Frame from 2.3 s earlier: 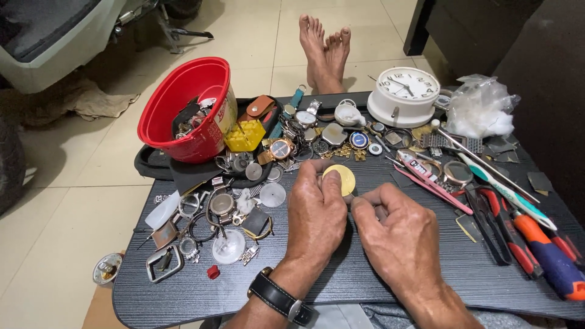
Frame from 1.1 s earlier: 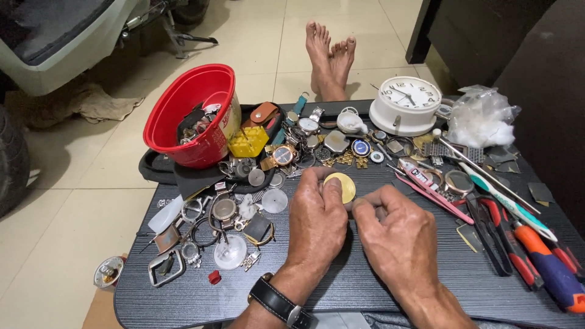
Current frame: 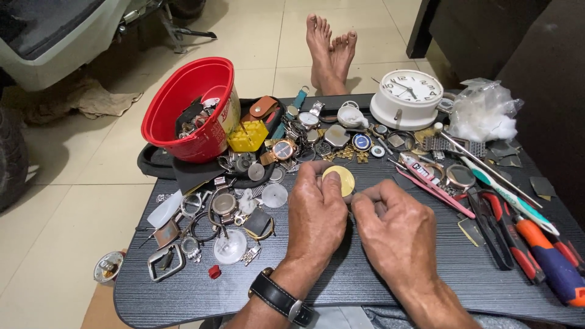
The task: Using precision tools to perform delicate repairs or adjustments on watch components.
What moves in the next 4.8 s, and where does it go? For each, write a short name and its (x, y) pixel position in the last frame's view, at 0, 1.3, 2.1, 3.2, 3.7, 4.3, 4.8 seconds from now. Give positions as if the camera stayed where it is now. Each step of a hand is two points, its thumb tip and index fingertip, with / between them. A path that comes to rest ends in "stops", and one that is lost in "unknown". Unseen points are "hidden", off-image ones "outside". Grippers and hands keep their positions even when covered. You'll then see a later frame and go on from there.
left hand: (334, 178)/(332, 169) (333, 175)/(333, 171) (335, 175)/(334, 173) (337, 176)/(337, 175) stops

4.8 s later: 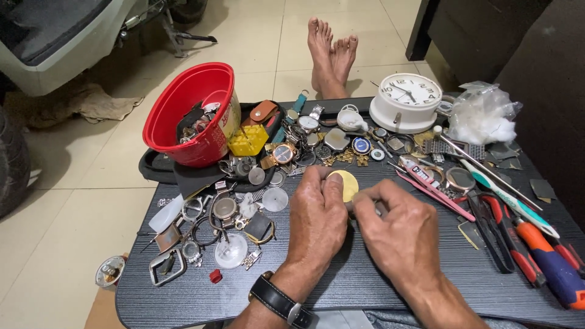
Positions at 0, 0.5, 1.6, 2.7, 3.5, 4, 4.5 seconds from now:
right hand: (364, 202)/(362, 203) (364, 203)/(365, 207) (356, 207)/(356, 211) (364, 202)/(362, 210) (365, 201)/(363, 207) (365, 198)/(365, 206) (357, 209)/(357, 215)

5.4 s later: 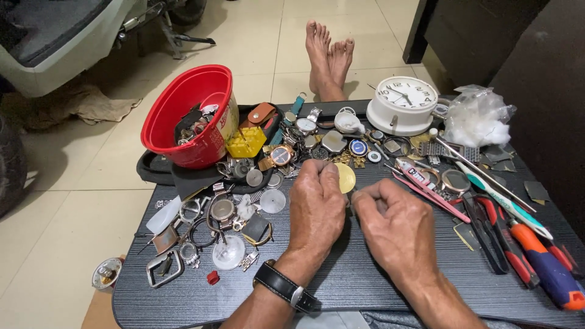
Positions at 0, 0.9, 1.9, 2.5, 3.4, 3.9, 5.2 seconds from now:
small thin metal tool: (351, 196) (362, 186) (358, 190) (348, 196) (353, 197) (350, 199) (347, 199)

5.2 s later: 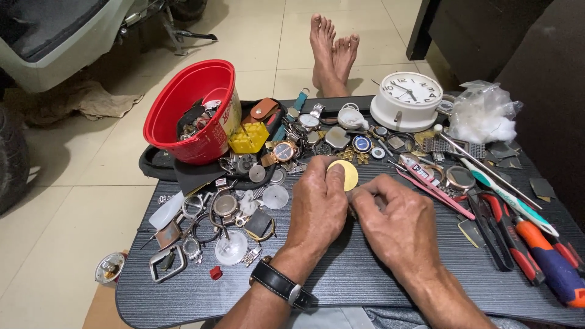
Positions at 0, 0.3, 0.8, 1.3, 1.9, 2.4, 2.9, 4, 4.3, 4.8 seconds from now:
small thin metal tool: (349, 195) (351, 194) (349, 194) (358, 180) (346, 188) stops
left hand: (337, 170)/(341, 166) (340, 170)/(343, 170) (337, 169)/(339, 168) (334, 167)/(340, 162) (334, 168)/(339, 156) stops
right hand: (362, 197)/(360, 201) (364, 194)/(363, 199) (363, 195)/(361, 196) (366, 181)/(364, 183) (358, 193)/(356, 197) (360, 183)/(358, 189) (361, 181)/(359, 190) (359, 190)/(354, 194) stops

